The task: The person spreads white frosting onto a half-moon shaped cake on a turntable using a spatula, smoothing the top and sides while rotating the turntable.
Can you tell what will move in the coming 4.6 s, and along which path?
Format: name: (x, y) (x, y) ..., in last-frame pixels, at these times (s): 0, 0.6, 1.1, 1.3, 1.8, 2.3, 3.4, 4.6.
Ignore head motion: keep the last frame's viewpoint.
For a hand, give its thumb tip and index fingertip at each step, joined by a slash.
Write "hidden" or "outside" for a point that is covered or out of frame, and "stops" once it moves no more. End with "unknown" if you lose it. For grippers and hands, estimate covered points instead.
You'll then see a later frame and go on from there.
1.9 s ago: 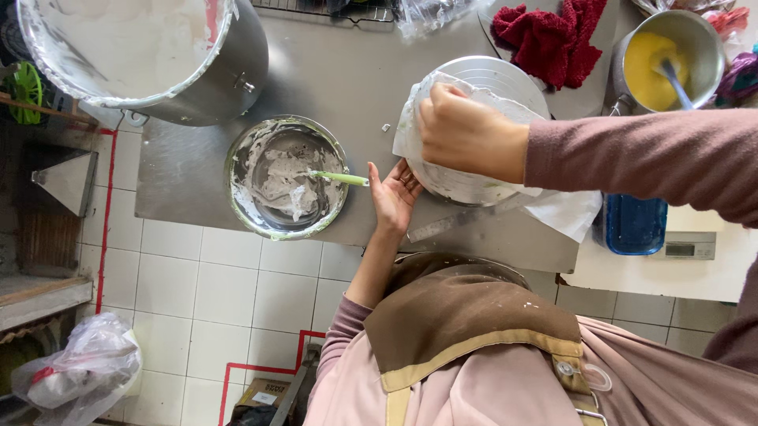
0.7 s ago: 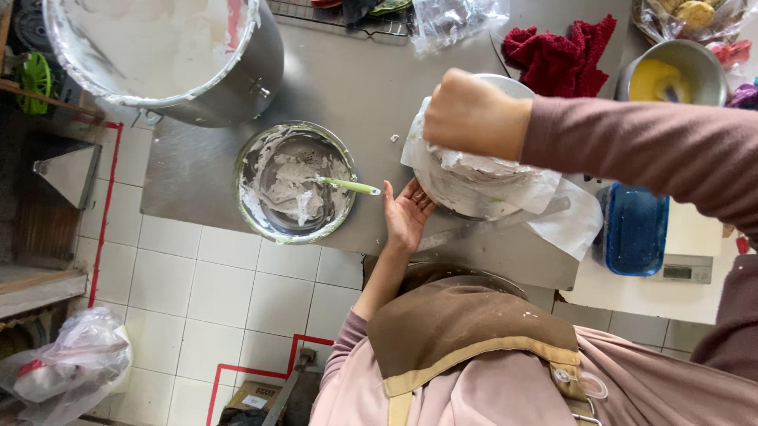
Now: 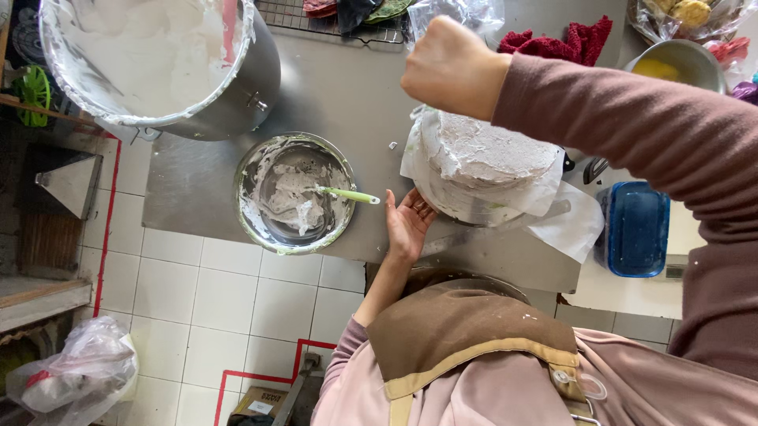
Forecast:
offset icing spatula with pale green handle: hidden hidden hidden hidden hidden (473, 95) hidden (551, 158)
half-moon white frosted cake on parchment: (489, 149) (489, 149) (489, 149) (489, 149) (491, 164) (497, 163) (495, 147) (494, 154)
left hand: (386, 191)/(425, 185) (386, 190)/(425, 185) (381, 186)/(421, 178) (380, 185)/(420, 176) (375, 179)/(417, 170) (389, 188)/(420, 181) (376, 180)/(406, 169) (398, 201)/(429, 192)
right hand: (442, 83)/(450, 87) (445, 106)/(451, 106) (451, 121)/(455, 121) (455, 131)/(456, 128) (466, 153)/(467, 149) (462, 150)/(464, 145) (485, 185)/(494, 183) (589, 164)/(589, 143)

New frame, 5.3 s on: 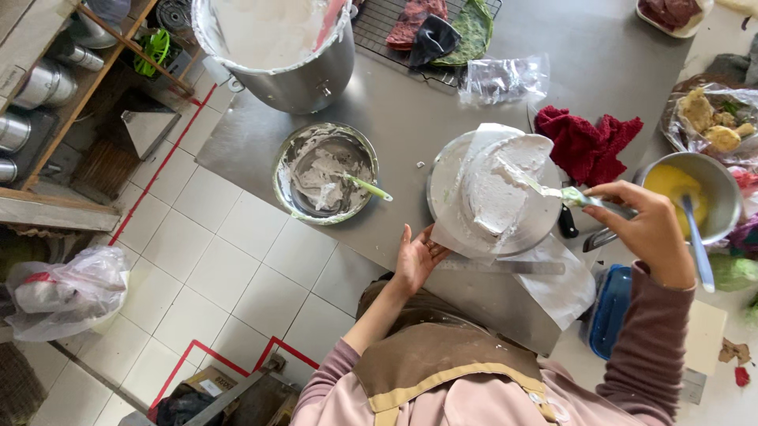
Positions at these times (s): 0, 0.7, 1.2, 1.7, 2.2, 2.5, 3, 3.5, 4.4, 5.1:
offset icing spatula with pale green handle: (559, 193) (556, 212) (569, 186) (567, 166) (543, 183) (532, 195) (539, 186) (536, 187) (553, 180) (550, 196)
right hand: (588, 210)/(590, 191) (576, 232)/(581, 216) (590, 208)/(595, 202) (593, 186)/(597, 175) (558, 194)/(565, 194) (552, 211)/(560, 206) (552, 198)/(564, 199) (552, 202)/(562, 202) (569, 194)/(580, 193) (567, 209)/(578, 210)

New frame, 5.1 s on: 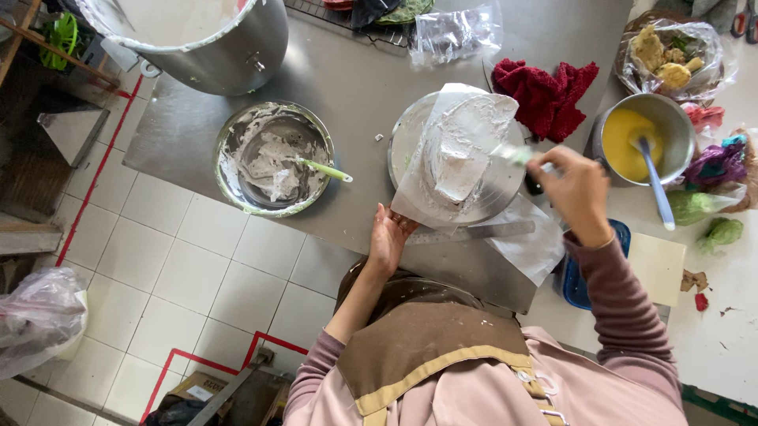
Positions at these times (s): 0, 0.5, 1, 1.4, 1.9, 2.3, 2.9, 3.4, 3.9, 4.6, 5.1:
offset icing spatula with pale green handle: (512, 154) (490, 171) (486, 176) (493, 165) (488, 171) (494, 179) (527, 142) (485, 165) (480, 187) (553, 105) (562, 79)
left hand: (377, 203)/(405, 195) (376, 204)/(406, 195) (377, 205)/(405, 194) (375, 206)/(402, 192) (376, 205)/(401, 191) (377, 204)/(400, 190) (382, 205)/(414, 198) (376, 200)/(410, 191) (372, 197)/(406, 188) (378, 203)/(407, 193) (396, 209)/(426, 201)
right hand: (530, 165)/(540, 165) (507, 183)/(518, 180) (508, 189)/(519, 184) (513, 175)/(518, 170) (509, 184)/(520, 181) (519, 191)/(523, 185) (538, 152)/(551, 152) (505, 177)/(518, 175) (501, 197)/(512, 194) (571, 121)/(583, 103) (597, 63)/(608, 58)

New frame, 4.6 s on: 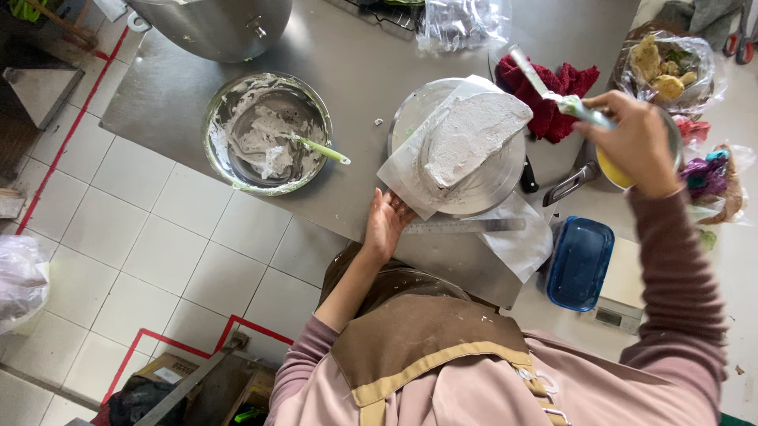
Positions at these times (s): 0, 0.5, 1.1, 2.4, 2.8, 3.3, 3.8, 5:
offset icing spatula with pale green handle: (561, 103) (569, 79) (562, 83) (464, 102) (446, 133) (432, 167) (438, 134) (419, 151)
half-moon white frosted cake on parchment: (474, 136) (475, 128) (474, 128) (464, 141) (452, 149) stops
left hand: (375, 188)/(404, 181) (393, 195)/(422, 190) (398, 196)/(423, 188) (392, 199)/(415, 185) stops
right hand: (578, 121)/(591, 104) (606, 66)/(616, 62) (583, 67)/(608, 64) (479, 96)/(489, 76) (466, 120)/(477, 111) (464, 148)/(467, 153) (466, 120)/(470, 115) (451, 142)/(457, 139)

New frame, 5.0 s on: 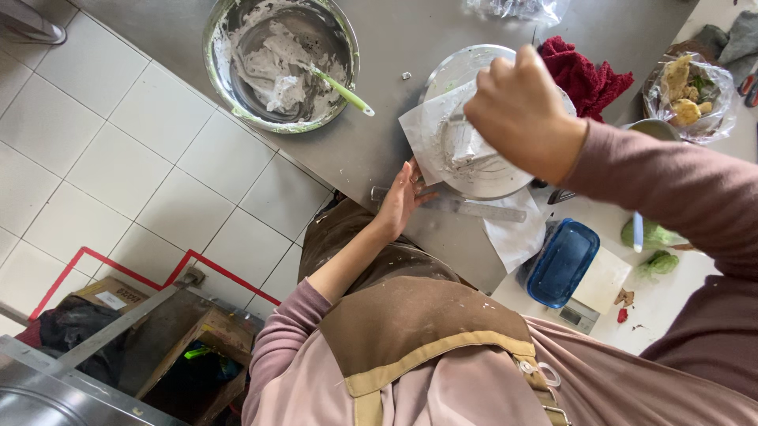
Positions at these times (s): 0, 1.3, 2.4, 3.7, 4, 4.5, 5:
offset icing spatula with pale green handle: (457, 118) (477, 94) hidden (468, 150) (455, 135) (501, 149) (482, 115)
half-moon white frosted cake on parchment: (495, 124) (496, 121) (514, 116) (496, 116) (491, 114) (495, 117) (498, 125)
left hand: (405, 163)/(424, 153) (406, 164)/(427, 156) (398, 154)/(422, 146) (386, 148)/(416, 143) stops
right hand: (495, 118)/(502, 116) (512, 80)/(519, 77) (477, 156)/(484, 154) (518, 160)/(527, 165) (497, 143)/(506, 145) (539, 153)/(549, 157) (519, 102)/(536, 109)

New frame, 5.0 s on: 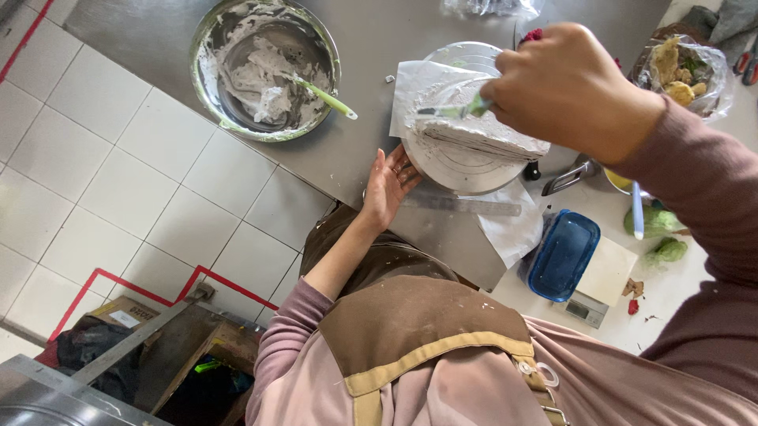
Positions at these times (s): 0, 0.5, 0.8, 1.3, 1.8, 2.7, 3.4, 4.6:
offset icing spatula with pale green handle: (464, 110) (440, 133) (457, 135) (524, 154) (611, 82) (568, 136) (536, 138) (517, 172)
half-moon white frosted cake on parchment: (481, 118) (473, 114) (473, 115) (485, 117) (486, 112) (497, 111) stops
left hand: (378, 149)/(409, 144) (377, 150)/(410, 144) (377, 150)/(407, 143) (377, 151)/(409, 144) (383, 155)/(415, 154) (394, 162)/(426, 159) (393, 163)/(429, 169) (393, 163)/(427, 169)
right hand: (499, 94)/(516, 100) (489, 126)/(495, 126) (500, 137)/(508, 139) (569, 155)/(577, 156) (644, 96)/(649, 73) (578, 163)/(578, 157) (550, 162)/(558, 163) (530, 181)/(538, 181)

